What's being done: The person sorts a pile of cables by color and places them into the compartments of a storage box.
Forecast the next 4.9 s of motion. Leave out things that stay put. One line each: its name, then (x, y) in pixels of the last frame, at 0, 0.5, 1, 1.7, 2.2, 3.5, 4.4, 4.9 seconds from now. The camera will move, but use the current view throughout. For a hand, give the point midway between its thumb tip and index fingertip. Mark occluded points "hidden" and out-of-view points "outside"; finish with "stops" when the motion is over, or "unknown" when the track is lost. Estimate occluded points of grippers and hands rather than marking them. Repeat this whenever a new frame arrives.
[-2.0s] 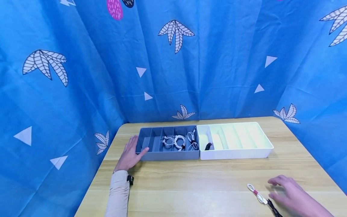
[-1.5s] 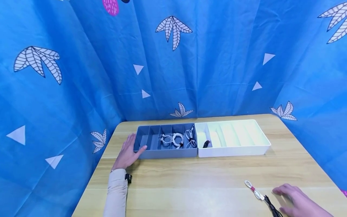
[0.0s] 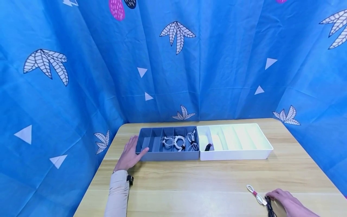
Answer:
bundled black cable: (270, 208) (270, 206) (271, 204) (269, 199) (267, 193) (262, 180) (258, 174) (255, 170)
right hand: (267, 206) (267, 205) (267, 203) (266, 200) (265, 195) (261, 183) (255, 175) (253, 172)

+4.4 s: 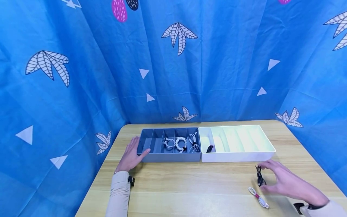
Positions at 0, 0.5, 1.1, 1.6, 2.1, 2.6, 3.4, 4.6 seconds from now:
bundled black cable: (260, 176) (257, 173) (252, 165) (247, 157) (242, 151) (237, 146) (231, 141) (227, 140)
right hand: (258, 177) (255, 174) (249, 166) (245, 159) (240, 152) (235, 147) (229, 143) (224, 141)

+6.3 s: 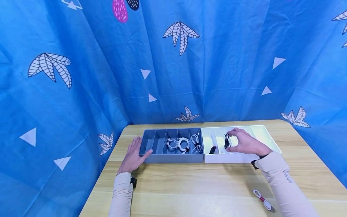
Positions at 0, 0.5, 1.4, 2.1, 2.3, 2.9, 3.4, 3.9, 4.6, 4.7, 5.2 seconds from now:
bundled black cable: (227, 141) (227, 141) (226, 142) (226, 142) (226, 142) (226, 143) (226, 143) (224, 150) stops
right hand: (225, 143) (225, 143) (224, 144) (224, 144) (224, 144) (223, 145) (223, 145) (224, 144) (229, 146) (230, 146) (235, 150)

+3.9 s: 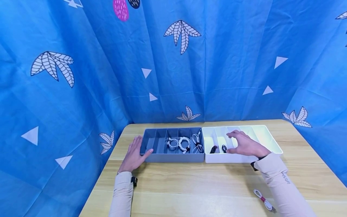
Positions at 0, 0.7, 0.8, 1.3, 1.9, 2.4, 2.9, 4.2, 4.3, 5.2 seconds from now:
white cable with red tie: (264, 200) (264, 200) (264, 200) (264, 200) (264, 200) (264, 200) (264, 200) (263, 200) (263, 200) (257, 195)
right hand: (225, 144) (229, 145) (231, 146) (236, 150) (243, 159) (254, 175) (261, 186) (266, 204) (266, 204) (257, 200)

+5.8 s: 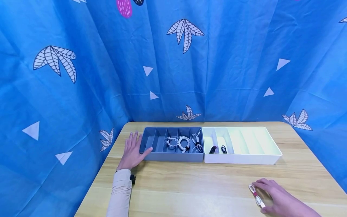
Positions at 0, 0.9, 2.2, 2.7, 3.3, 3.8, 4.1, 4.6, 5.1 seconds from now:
white cable with red tie: (255, 195) (255, 193) (254, 191) (254, 190) (253, 189) (254, 190) (254, 190) (253, 188) (252, 185)
right hand: (254, 200) (251, 199) (250, 195) (251, 193) (251, 193) (252, 194) (252, 194) (252, 191) (251, 189)

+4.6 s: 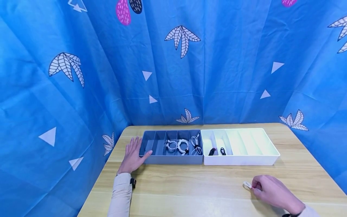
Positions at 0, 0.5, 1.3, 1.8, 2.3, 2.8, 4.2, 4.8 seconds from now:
white cable with red tie: (252, 188) (251, 185) (247, 179) (245, 175) (239, 171) (230, 164) (205, 152) (197, 146)
right hand: (251, 192) (250, 189) (247, 183) (244, 179) (239, 174) (230, 169) (206, 156) (198, 151)

